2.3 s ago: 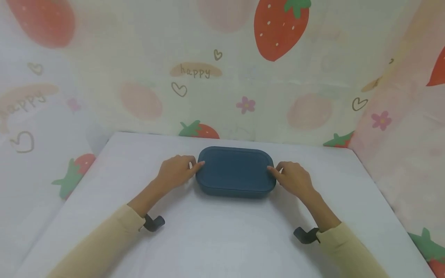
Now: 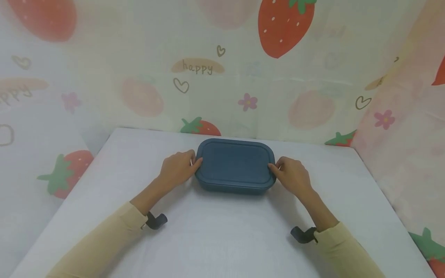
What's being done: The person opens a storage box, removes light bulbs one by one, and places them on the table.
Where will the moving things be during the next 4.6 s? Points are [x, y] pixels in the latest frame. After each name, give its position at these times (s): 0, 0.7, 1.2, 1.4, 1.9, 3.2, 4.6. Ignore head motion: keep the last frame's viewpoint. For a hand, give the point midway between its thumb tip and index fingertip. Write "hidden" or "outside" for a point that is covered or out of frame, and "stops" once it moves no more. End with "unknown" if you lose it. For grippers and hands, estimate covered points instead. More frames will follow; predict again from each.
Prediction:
dark blue box lid: [235, 163] [233, 170] [233, 182] [232, 187] [230, 199] [225, 224] [226, 224]
left hand: [196, 162] [193, 169] [191, 179] [190, 184] [189, 192] [181, 217] [184, 209]
right hand: [267, 166] [268, 172] [269, 183] [270, 188] [268, 201] [262, 225] [263, 222]

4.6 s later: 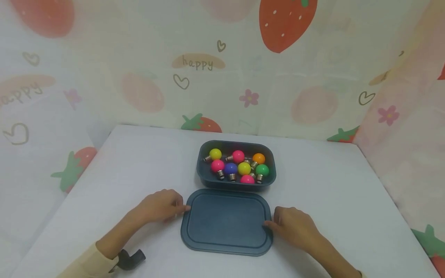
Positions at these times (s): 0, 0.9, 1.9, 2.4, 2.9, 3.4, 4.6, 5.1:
pink light bulb: [218, 167] [218, 167] [218, 167] [218, 167] [218, 167] [218, 167] [217, 164] [223, 157]
left hand: [185, 207] [197, 159] unknown
right hand: [264, 219] [264, 184] [250, 157] [240, 152] [226, 151] [216, 157] [212, 160] [219, 154]

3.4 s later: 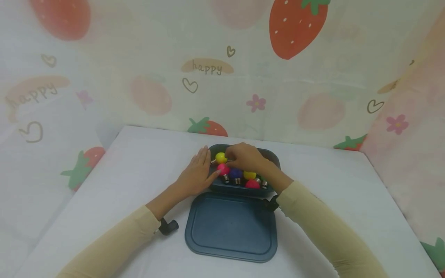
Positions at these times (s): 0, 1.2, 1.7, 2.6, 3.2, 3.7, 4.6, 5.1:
pink light bulb: [223, 171] [223, 167] [229, 160] [250, 157] [264, 159] [269, 158] [282, 155] [287, 154]
right hand: [222, 161] [218, 164] [225, 157] [244, 155] [259, 155] [264, 154] [277, 150] [281, 149]

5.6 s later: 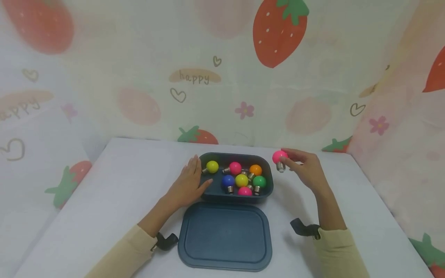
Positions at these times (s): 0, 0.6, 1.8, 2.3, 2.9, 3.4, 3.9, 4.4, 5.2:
pink light bulb: [280, 158] [285, 158] [288, 168] [286, 171] [285, 173] [284, 174] [285, 174] [287, 175] [297, 179]
right hand: [275, 152] [279, 152] [283, 162] [281, 165] [280, 166] [279, 167] [281, 167] [284, 164] [280, 156]

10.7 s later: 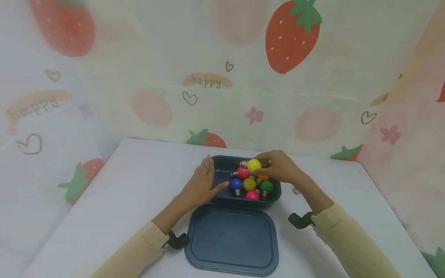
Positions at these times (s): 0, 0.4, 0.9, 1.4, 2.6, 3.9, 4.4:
yellow light bulb: hidden [260, 163] [271, 163] [290, 162] [311, 170] [317, 183] [314, 186]

